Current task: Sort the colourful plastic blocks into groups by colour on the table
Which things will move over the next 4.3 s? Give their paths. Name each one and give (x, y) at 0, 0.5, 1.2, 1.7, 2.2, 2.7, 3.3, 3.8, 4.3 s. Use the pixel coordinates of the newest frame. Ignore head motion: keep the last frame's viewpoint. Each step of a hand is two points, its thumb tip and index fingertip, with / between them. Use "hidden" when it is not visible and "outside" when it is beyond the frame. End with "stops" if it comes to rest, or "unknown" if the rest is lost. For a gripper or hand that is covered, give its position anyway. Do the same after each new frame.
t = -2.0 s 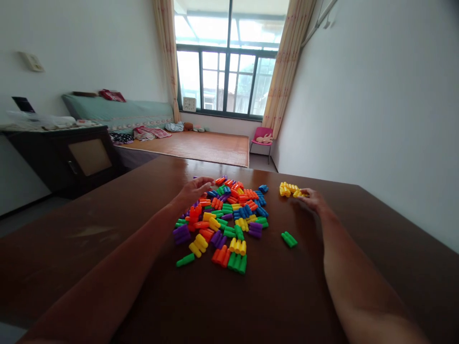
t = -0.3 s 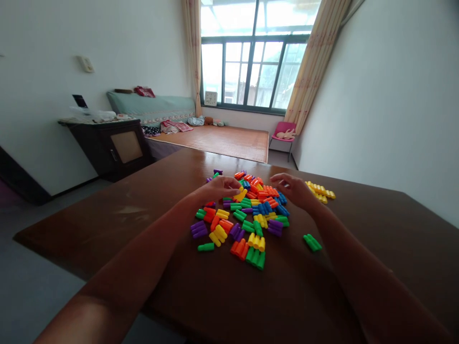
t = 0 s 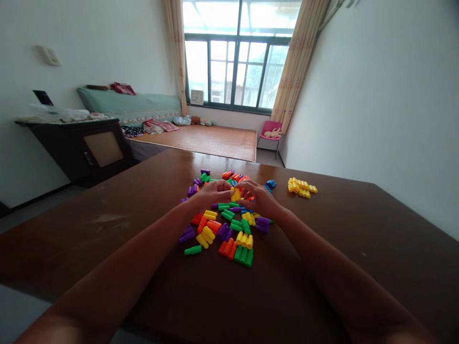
yellow two-peg block: (236, 195) (318, 196) (313, 191) hidden hidden hidden hidden hidden hidden
yellow two-peg block: (249, 219) (249, 219) (249, 219) (243, 218) (238, 190) (243, 185) (307, 188) stops
left hand: (238, 193)/(234, 192) (226, 181)/(225, 181) (235, 211)/(241, 210) (236, 219)/(248, 216) (239, 200)/(230, 195) (243, 193)/(237, 193) (238, 189)/(236, 190) (230, 185)/(233, 184) (247, 190)/(255, 185)
right hand: (237, 203)/(232, 189) (316, 198)/(320, 195) (308, 187)/(309, 187) (286, 178)/(284, 177) (240, 203)/(237, 188) (243, 194)/(239, 178) (307, 191)/(307, 186) (310, 180)/(309, 178) (305, 178)/(301, 174)

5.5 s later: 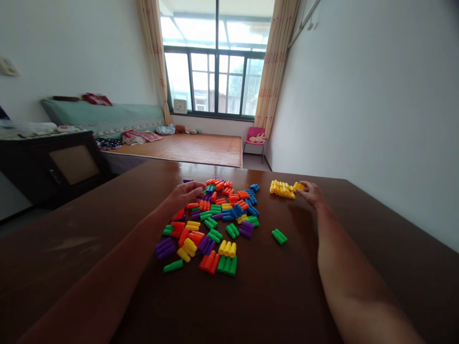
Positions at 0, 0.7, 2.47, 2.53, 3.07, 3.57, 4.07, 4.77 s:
small yellow peg block: (298, 187) (294, 196) (294, 196) (294, 196) hidden hidden hidden hidden
yellow multi-peg block: (187, 249) (187, 249) hidden hidden (294, 191) (289, 191) hidden hidden
yellow two-peg block: (193, 226) (193, 226) (193, 226) (193, 226) (193, 226) (192, 226) (209, 198) (305, 188)
left hand: (206, 189)/(207, 190) (206, 222)/(212, 221) (216, 197)/(218, 197) (215, 197)/(218, 197) (207, 191)/(209, 191) (193, 227)/(192, 222) (214, 205)/(204, 206) (219, 202)/(219, 202)

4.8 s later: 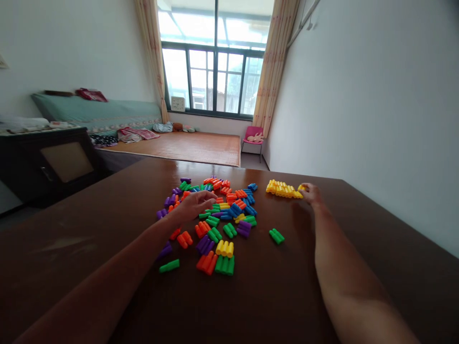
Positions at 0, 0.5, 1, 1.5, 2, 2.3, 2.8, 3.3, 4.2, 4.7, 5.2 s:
yellow two-peg block: (224, 206) (224, 206) (218, 214) (216, 201) (291, 180) (294, 189) (293, 191) (293, 191) (293, 191) (293, 191) hidden
yellow two-peg block: (240, 218) (240, 218) (240, 218) (240, 218) (240, 218) (240, 218) (240, 218) (238, 223) (221, 196) (224, 194) (288, 189)
left hand: (217, 201)/(217, 201) (220, 209)/(226, 206) (216, 217)/(224, 210) (219, 196)/(214, 197) (223, 202)/(222, 201) (221, 203)/(221, 203) (225, 219)/(228, 220) (222, 217)/(227, 219) (225, 208)/(222, 209) (220, 198)/(219, 207) (219, 205)/(219, 206)
right hand: (298, 189)/(298, 185) (301, 188)/(296, 182) (271, 178)/(264, 173) (219, 210)/(214, 196) (278, 180)/(280, 172) (294, 188)/(294, 184) (251, 203)/(248, 201) (246, 225)/(237, 220) (222, 199)/(228, 194) (227, 199)/(221, 188) (288, 190)/(287, 185)

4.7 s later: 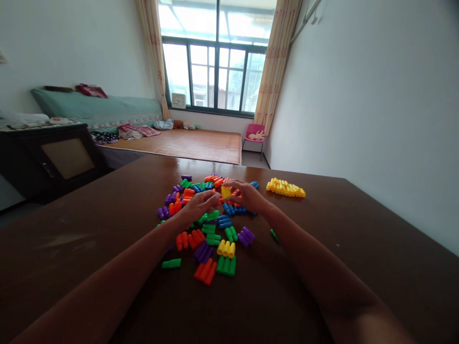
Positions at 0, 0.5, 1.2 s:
yellow two-peg block: (226, 192) (290, 188) (294, 190)
left hand: (222, 195)/(220, 204) (220, 203)/(220, 204) (213, 217)/(216, 217)
right hand: (228, 197)/(222, 186) (290, 188)/(289, 183) (233, 268)/(217, 261)

